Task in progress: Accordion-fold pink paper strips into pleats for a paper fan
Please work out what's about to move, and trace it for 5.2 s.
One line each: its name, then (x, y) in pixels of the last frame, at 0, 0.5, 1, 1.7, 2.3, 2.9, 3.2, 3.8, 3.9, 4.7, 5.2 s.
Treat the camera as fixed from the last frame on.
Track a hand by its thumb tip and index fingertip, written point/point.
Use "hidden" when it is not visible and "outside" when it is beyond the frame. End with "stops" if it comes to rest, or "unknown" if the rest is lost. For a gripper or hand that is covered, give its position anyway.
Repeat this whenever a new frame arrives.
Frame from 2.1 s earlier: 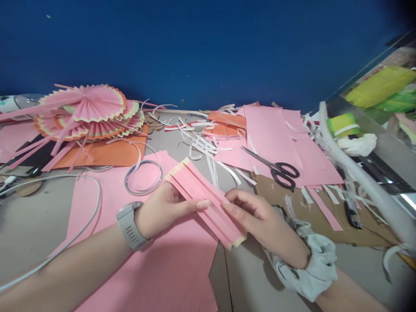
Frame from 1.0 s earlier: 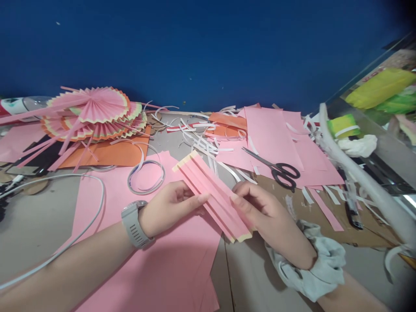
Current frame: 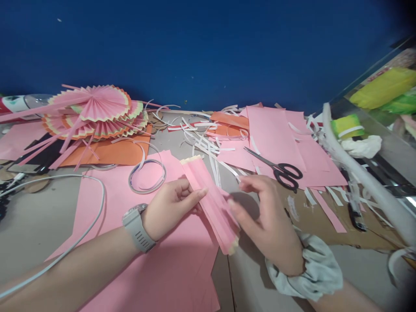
pleated pink paper with yellow edges: (210, 205) (206, 195) (210, 198) (216, 201) (220, 192) (212, 200) (212, 201) (216, 195) (216, 195) (209, 194) (212, 191)
left hand: (207, 190)/(194, 203) (212, 195)/(206, 210) (214, 209)/(215, 225) (212, 212)/(227, 215) (208, 208)/(192, 163) (207, 209)/(205, 189) (208, 211)/(207, 190) (211, 208)/(214, 191) (208, 202)/(214, 192) (193, 186)/(199, 172) (208, 214)/(213, 198)
right hand: (230, 204)/(238, 182) (221, 212)/(222, 206) (230, 201)/(225, 179) (235, 214)/(225, 187) (236, 202)/(234, 182) (231, 205)/(231, 200) (234, 201)/(233, 200) (246, 199)/(246, 202) (248, 198)/(248, 202) (236, 204)/(231, 209) (223, 207)/(219, 198)

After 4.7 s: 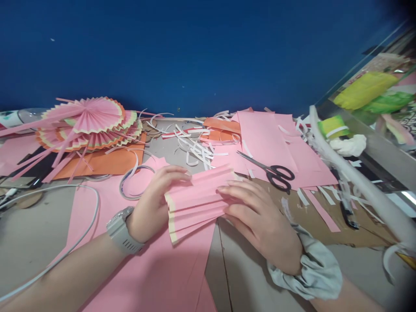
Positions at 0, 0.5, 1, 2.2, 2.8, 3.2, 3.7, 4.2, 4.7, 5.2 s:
pleated pink paper with yellow edges: (203, 201) (206, 198) (206, 193) (208, 194) (207, 191) (206, 191) (208, 194) (208, 197) (207, 196) (206, 194)
left hand: (187, 193)/(192, 180) (203, 221)/(208, 205) (200, 210)/(201, 201) (197, 207)/(199, 203) (186, 191)/(182, 193) (180, 180)/(177, 180) (188, 195)/(189, 191) (200, 211)/(203, 210) (194, 211)/(198, 209) (195, 209)/(190, 208)
right hand: (229, 210)/(225, 215) (218, 213)/(214, 204) (218, 208)/(219, 206) (227, 206)/(222, 205) (229, 197)/(236, 201) (236, 191)/(240, 196) (232, 197)/(232, 197) (218, 211)/(219, 214) (219, 216)/(214, 212) (221, 211)/(226, 211)

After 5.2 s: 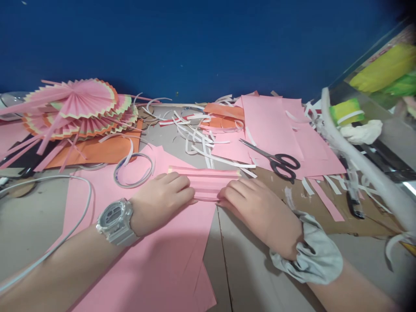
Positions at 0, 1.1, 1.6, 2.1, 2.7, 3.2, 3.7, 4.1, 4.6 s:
pleated pink paper with yellow edges: (205, 184) (205, 177) (211, 196) (208, 234) (207, 230) (205, 227) (205, 221) (204, 227) (209, 210)
left hand: (194, 199)/(188, 197) (181, 180)/(181, 178) (202, 204)/(198, 192) (202, 232)/(194, 240) (199, 228)/(203, 218) (200, 218)/(198, 221) (196, 207)/(187, 216) (194, 211)/(176, 220) (185, 203)/(174, 202)
right hand: (221, 200)/(225, 200) (230, 185)/(236, 191) (236, 185)/(227, 185) (218, 235)/(219, 220) (216, 233)/(209, 209) (217, 226)/(211, 206) (219, 209)/(228, 216) (221, 213)/(231, 218) (235, 194)/(240, 200)

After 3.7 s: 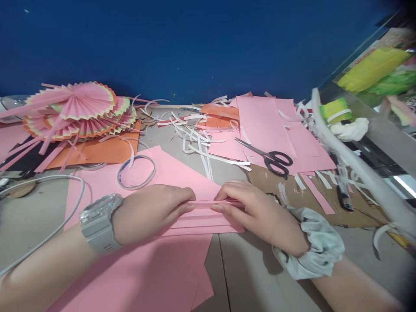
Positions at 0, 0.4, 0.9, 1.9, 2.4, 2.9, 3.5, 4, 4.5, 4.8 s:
pleated pink paper with yellow edges: (202, 216) (202, 222) (206, 205) (206, 204) (208, 202) (207, 202) (209, 199) (208, 209) (209, 207) (208, 198)
left hand: (194, 203)/(185, 212) (192, 206)/(174, 216) (183, 199)/(173, 199) (201, 198)/(202, 193) (198, 208)/(203, 194) (196, 202)/(200, 192) (195, 198)/(203, 183) (202, 207)/(208, 202) (197, 199)/(202, 197) (185, 187)/(190, 188)
right hand: (216, 204)/(224, 211) (217, 208)/(227, 213) (230, 190)/(236, 195) (221, 196)/(219, 193) (232, 193)/(223, 194) (230, 195)/(222, 194) (231, 192)/(225, 193) (217, 203)/(210, 204) (220, 195)/(225, 199) (227, 187)/(233, 191)

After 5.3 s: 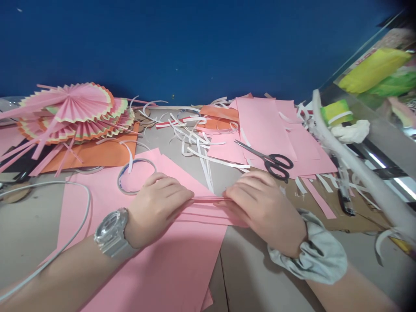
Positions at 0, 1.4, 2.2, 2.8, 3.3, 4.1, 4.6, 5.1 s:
pleated pink paper with yellow edges: (208, 209) (219, 198) (206, 191) (217, 191) (207, 240) (204, 228) (204, 221) (207, 224)
left hand: (188, 198)/(192, 199) (181, 181)/(182, 181) (172, 170)/(172, 174) (182, 178)/(183, 183) (206, 221)/(208, 210) (207, 197)/(226, 201) (201, 195)/(217, 188) (207, 198)/(222, 196)
right hand: (228, 196)/(229, 201) (246, 176)/(254, 180) (237, 177)/(239, 186) (251, 164)/(248, 171) (228, 194)/(228, 199) (213, 213)/(202, 200) (216, 210)/(202, 196) (214, 208)/(199, 190)

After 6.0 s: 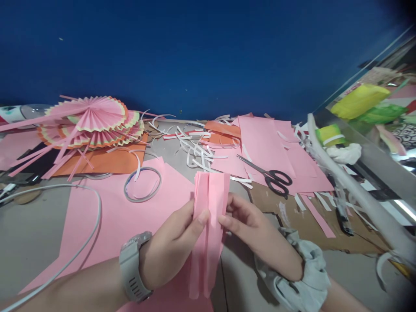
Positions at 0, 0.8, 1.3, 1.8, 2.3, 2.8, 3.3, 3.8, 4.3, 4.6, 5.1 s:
pleated pink paper with yellow edges: (209, 232) (207, 234) (216, 235) (210, 234) (210, 246) (225, 237) (226, 229) (218, 219) (210, 217) (206, 219) (204, 216)
left hand: (210, 209)/(224, 204) (205, 212)/(215, 221) (209, 210)/(205, 224) (207, 209)/(205, 221) (209, 227)/(209, 233) (202, 232)/(213, 234) (204, 227)/(212, 231) (210, 208)/(209, 209) (201, 196)/(201, 201) (201, 201)/(202, 201) (201, 200)/(203, 199)
right hand: (219, 216)/(218, 213) (214, 226)/(201, 206) (225, 212)/(210, 196) (219, 219)/(206, 204) (217, 243)/(213, 220) (235, 238)/(235, 237) (226, 241)/(227, 243) (223, 228)/(214, 217) (215, 224)/(200, 208) (206, 236)/(193, 203) (200, 234)/(190, 204)

